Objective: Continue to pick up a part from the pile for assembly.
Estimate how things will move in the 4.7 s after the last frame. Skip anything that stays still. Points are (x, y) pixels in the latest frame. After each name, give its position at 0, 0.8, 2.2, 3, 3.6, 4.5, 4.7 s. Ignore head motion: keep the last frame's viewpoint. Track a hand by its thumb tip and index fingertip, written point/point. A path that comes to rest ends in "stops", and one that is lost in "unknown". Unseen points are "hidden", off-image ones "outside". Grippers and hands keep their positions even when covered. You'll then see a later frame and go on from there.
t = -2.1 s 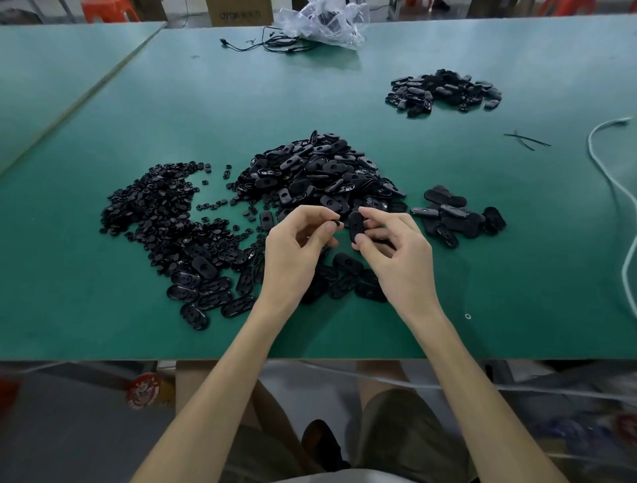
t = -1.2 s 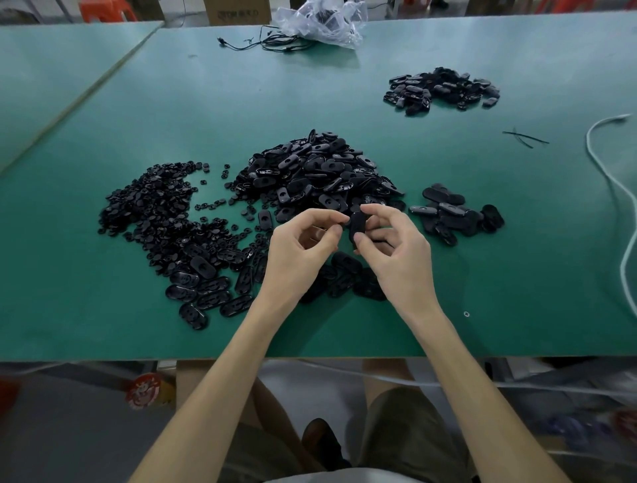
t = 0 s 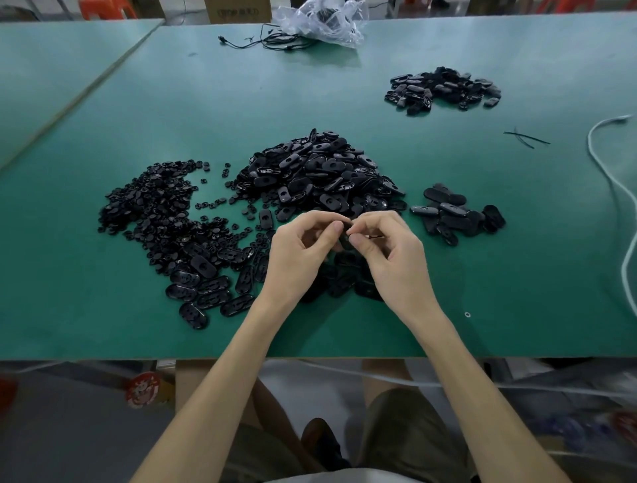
left hand: (336, 226)/(344, 223) (344, 228)/(344, 225) (344, 233)/(347, 222) (329, 225)/(334, 216) (343, 232)/(346, 223) (346, 238)/(347, 227) (344, 242)/(343, 233)
right hand: (354, 238)/(350, 234) (360, 233)/(356, 227) (361, 231)/(360, 226) (362, 230)/(362, 224) (359, 235)/(360, 229) (359, 234)/(363, 230) (354, 240)/(356, 238)

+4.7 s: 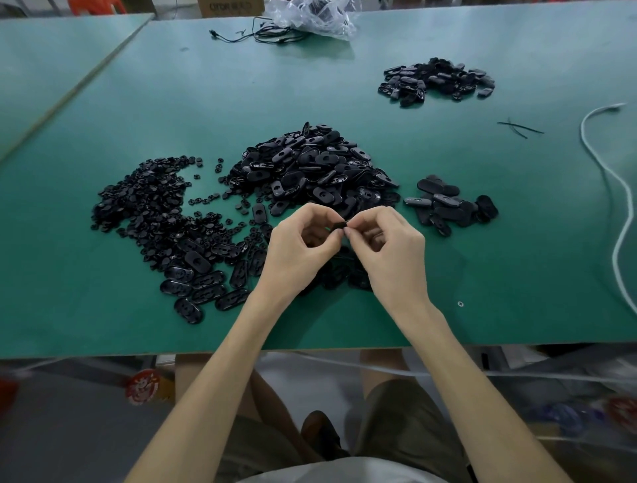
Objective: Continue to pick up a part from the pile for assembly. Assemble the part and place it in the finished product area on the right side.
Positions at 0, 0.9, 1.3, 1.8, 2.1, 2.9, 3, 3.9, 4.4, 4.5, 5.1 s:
left hand: (340, 234)/(339, 225) (337, 230)/(339, 220) (342, 231)/(341, 223) (338, 233)/(339, 223) (334, 237)/(335, 227) (337, 227)/(337, 216) (334, 224)/(335, 213) (312, 221)/(324, 209) (324, 226)/(342, 221) (323, 223)/(339, 215) (246, 218)/(240, 221)
right hand: (349, 232)/(351, 230) (346, 228)/(353, 215) (351, 227)/(348, 217) (350, 228)/(343, 219) (347, 232)/(341, 226) (355, 229)/(344, 216) (358, 229)/(344, 223) (387, 219)/(392, 196) (381, 212)/(377, 210) stops

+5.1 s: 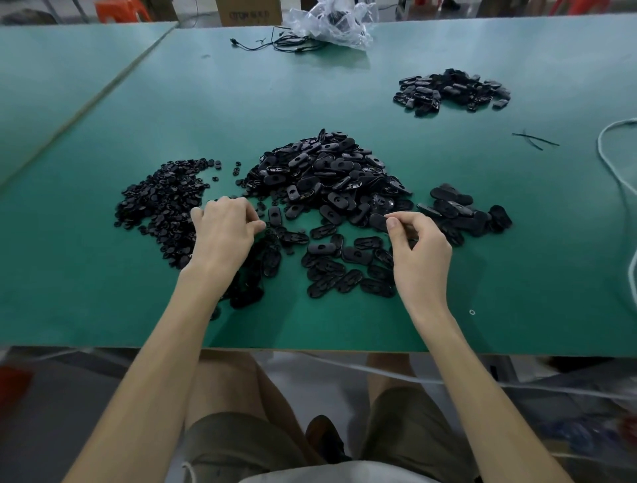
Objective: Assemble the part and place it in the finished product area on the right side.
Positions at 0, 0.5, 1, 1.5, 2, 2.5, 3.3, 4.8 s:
black oval plastic shell: (380, 221) (380, 216) (371, 214) (368, 217) (367, 218) (367, 220) (374, 218) (368, 220)
left hand: (261, 221)/(255, 223) (334, 215)/(334, 221) (346, 216)/(348, 220) (349, 223)/(350, 221) (350, 223)/(355, 219) (354, 223)/(359, 214) (355, 224)/(359, 219) (351, 221)/(350, 219)
right hand: (395, 218)/(387, 217) (391, 224)/(387, 210) (381, 223)/(379, 213) (375, 228)/(378, 215) (374, 227)/(376, 216) (362, 236)/(370, 222) (385, 222)/(385, 219) (381, 223)/(383, 225)

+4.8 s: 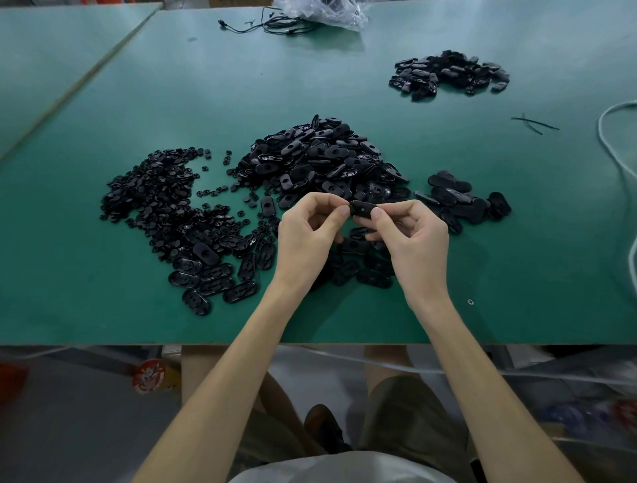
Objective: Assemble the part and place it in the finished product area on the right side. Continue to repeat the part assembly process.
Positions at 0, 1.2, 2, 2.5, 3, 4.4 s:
left hand: (344, 211)/(343, 209) (346, 211)/(338, 204) (344, 212)/(352, 192) (352, 223)/(359, 202) (344, 227)/(358, 210) (333, 215)/(348, 202)
right hand: (375, 213)/(377, 215) (360, 228)/(366, 227) (370, 210)/(369, 209) (369, 215)/(370, 210) (361, 221)/(363, 216) (424, 221)/(446, 193)

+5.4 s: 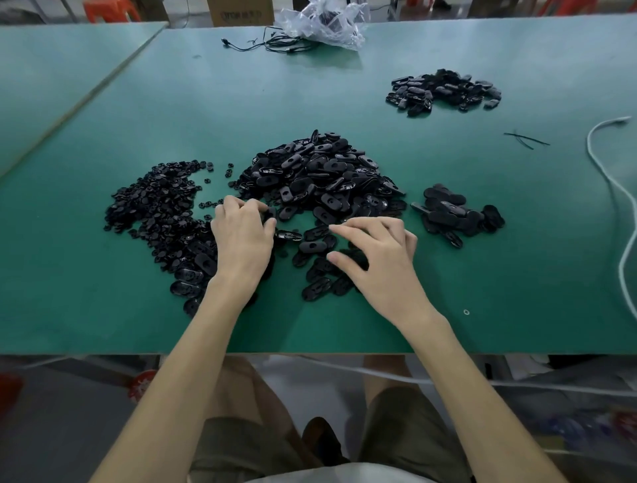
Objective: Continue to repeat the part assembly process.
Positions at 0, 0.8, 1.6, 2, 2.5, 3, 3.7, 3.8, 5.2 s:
black oval plastic shell: hidden hidden (342, 236) (342, 236) (345, 233) (353, 225) stops
left hand: (270, 216)/(261, 208) (303, 234)/(312, 220) (252, 218)/(254, 212) (256, 221)/(253, 218) (274, 217)/(272, 217) (324, 219)/(324, 214) (337, 230)/(330, 217) (339, 232)/(334, 223) (339, 229)/(342, 219)
right hand: (330, 254)/(332, 228) (337, 244)/(338, 219) (348, 239)/(346, 235) (349, 238)/(346, 232) (350, 235)/(346, 222) (366, 228)/(364, 218) (359, 231)/(360, 219) (358, 233)/(357, 216) (355, 232)/(355, 232)

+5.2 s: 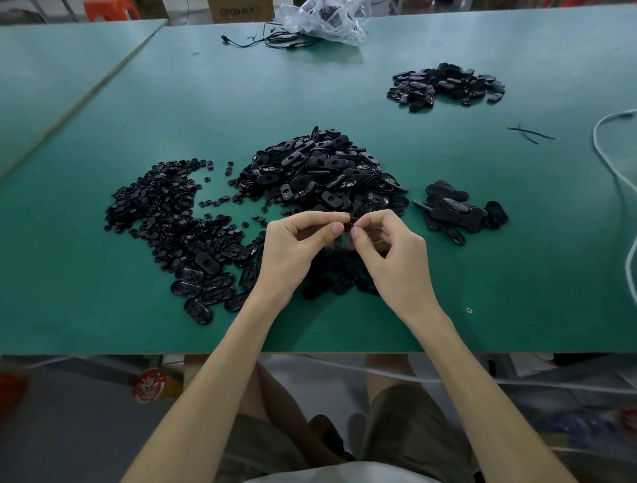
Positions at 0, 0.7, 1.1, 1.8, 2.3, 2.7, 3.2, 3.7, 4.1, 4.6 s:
black oval plastic shell: (349, 226) (350, 224) (351, 223) (349, 228) (348, 229) (343, 233) (344, 232) (346, 236) (450, 209) (450, 209)
left hand: (339, 227)/(342, 218) (340, 227)/(340, 215) (343, 230)/(342, 218) (345, 235)/(346, 222) (348, 237)/(347, 223) (342, 242)/(346, 232) (345, 240)/(345, 228) (343, 235)/(343, 222) (326, 225)/(336, 213) (305, 231)/(323, 212)
right hand: (355, 231)/(356, 231) (356, 233)/(357, 233) (361, 230)/(360, 231) (355, 233)/(360, 224) (357, 234)/(355, 225) (355, 238)/(353, 233) (357, 235)/(356, 231) (362, 237)/(347, 233) (418, 228)/(445, 200) (362, 232)/(365, 216)

